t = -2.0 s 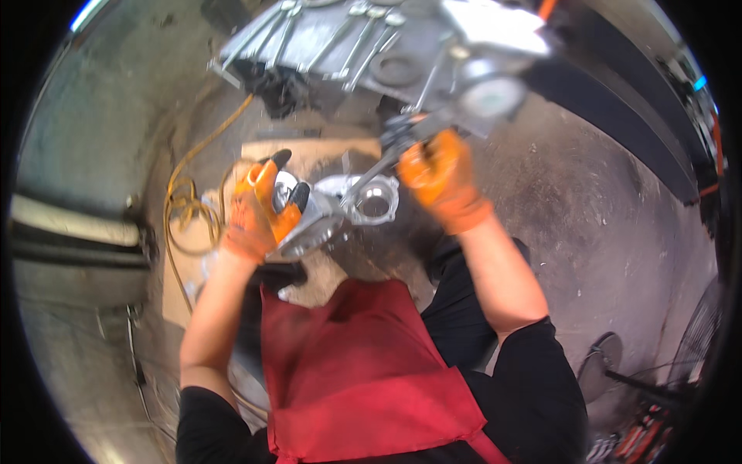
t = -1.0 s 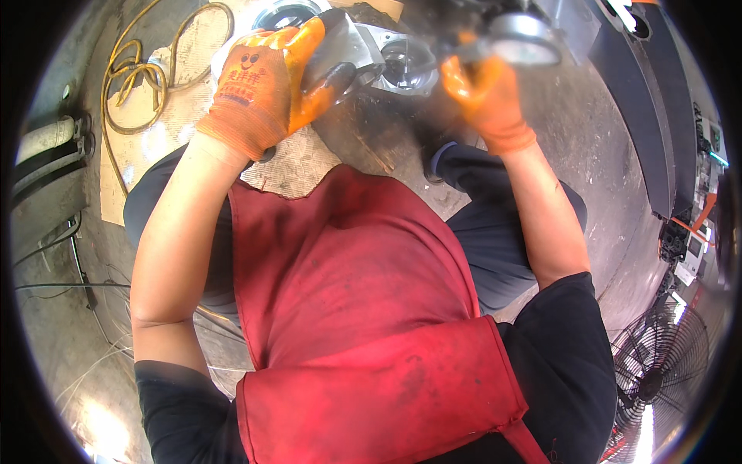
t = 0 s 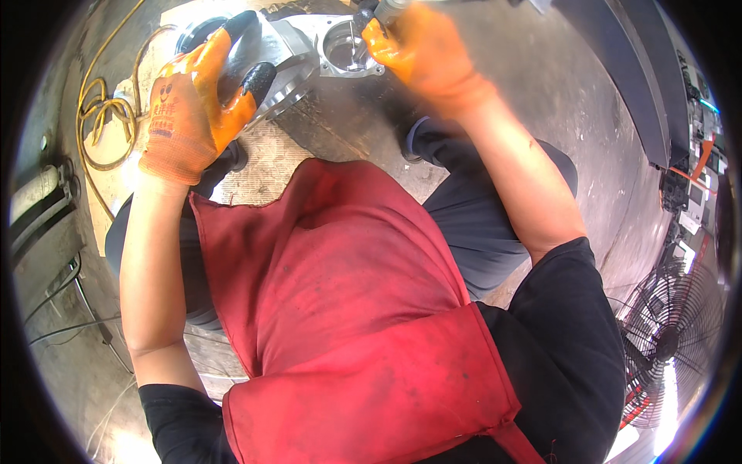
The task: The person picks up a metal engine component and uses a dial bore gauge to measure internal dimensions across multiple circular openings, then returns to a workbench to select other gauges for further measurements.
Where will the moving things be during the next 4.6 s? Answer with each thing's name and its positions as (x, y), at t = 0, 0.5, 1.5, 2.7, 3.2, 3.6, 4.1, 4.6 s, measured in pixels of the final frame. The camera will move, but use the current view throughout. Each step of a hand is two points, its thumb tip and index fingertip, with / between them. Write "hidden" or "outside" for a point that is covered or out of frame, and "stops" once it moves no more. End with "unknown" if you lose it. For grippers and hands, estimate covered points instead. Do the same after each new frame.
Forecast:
dial bore gauge: hidden hidden hidden hidden hidden outside (410, 27) (391, 39)
left hand: (252, 72)/(251, 16) (250, 90)/(232, 43) unknown
right hand: (368, 33)/(404, 40) (370, 32)/(388, 26) outside outside outside outside (408, 38)/(412, 23) (384, 49)/(393, 36)

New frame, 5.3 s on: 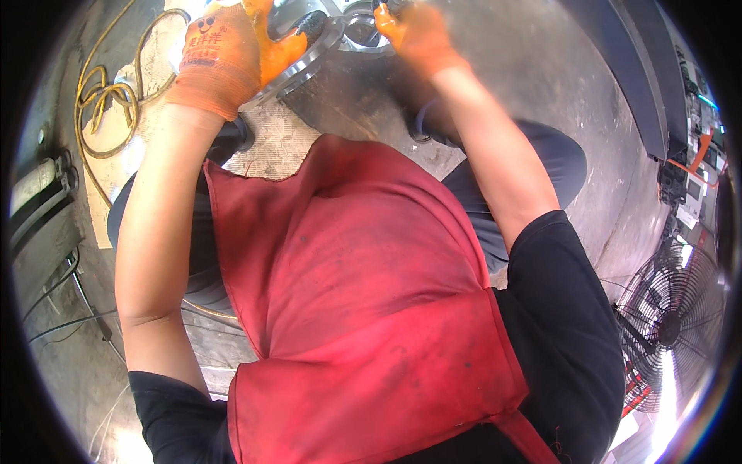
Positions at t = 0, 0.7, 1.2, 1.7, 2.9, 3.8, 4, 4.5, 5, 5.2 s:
dial bore gauge: (383, 12) (407, 24) (387, 15) (384, 12) (404, 9) hidden hidden hidden hidden hidden
left hand: (294, 38)/outside (297, 43)/(278, 8) (299, 50)/outside (295, 50)/outside (303, 54)/(286, 0) unknown
right hand: (379, 13)/(394, 19) (399, 31)/(406, 20) (387, 12)/(398, 16) (381, 3)/(398, 12) (399, 23)/(403, 23) outside outside outside outside outside

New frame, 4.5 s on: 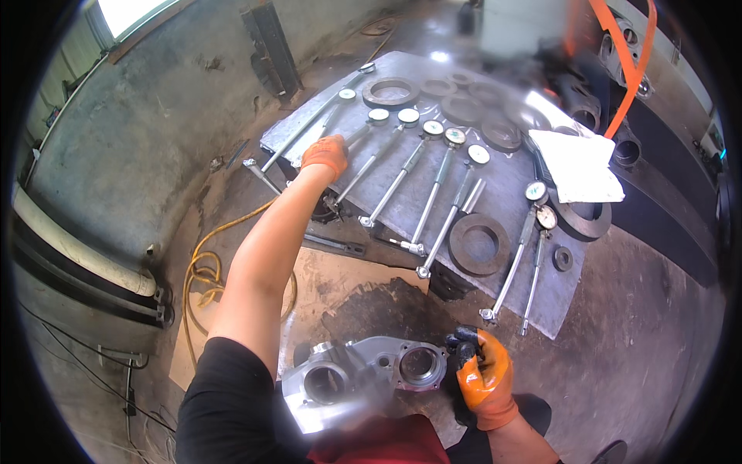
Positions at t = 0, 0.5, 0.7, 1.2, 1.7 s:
dial bore gauge: (325, 125) (317, 116) (322, 118) (294, 106) (360, 384)
left hand: (338, 156)/(337, 150) (328, 129)/(321, 121) (330, 132)/(329, 124) (292, 124)/(300, 106) (329, 398)/(340, 384)
right hand: (463, 350)/(460, 335) (455, 345)/(455, 333) (457, 344)/(456, 332) (452, 349)/(449, 336) (401, 412)/(411, 373)

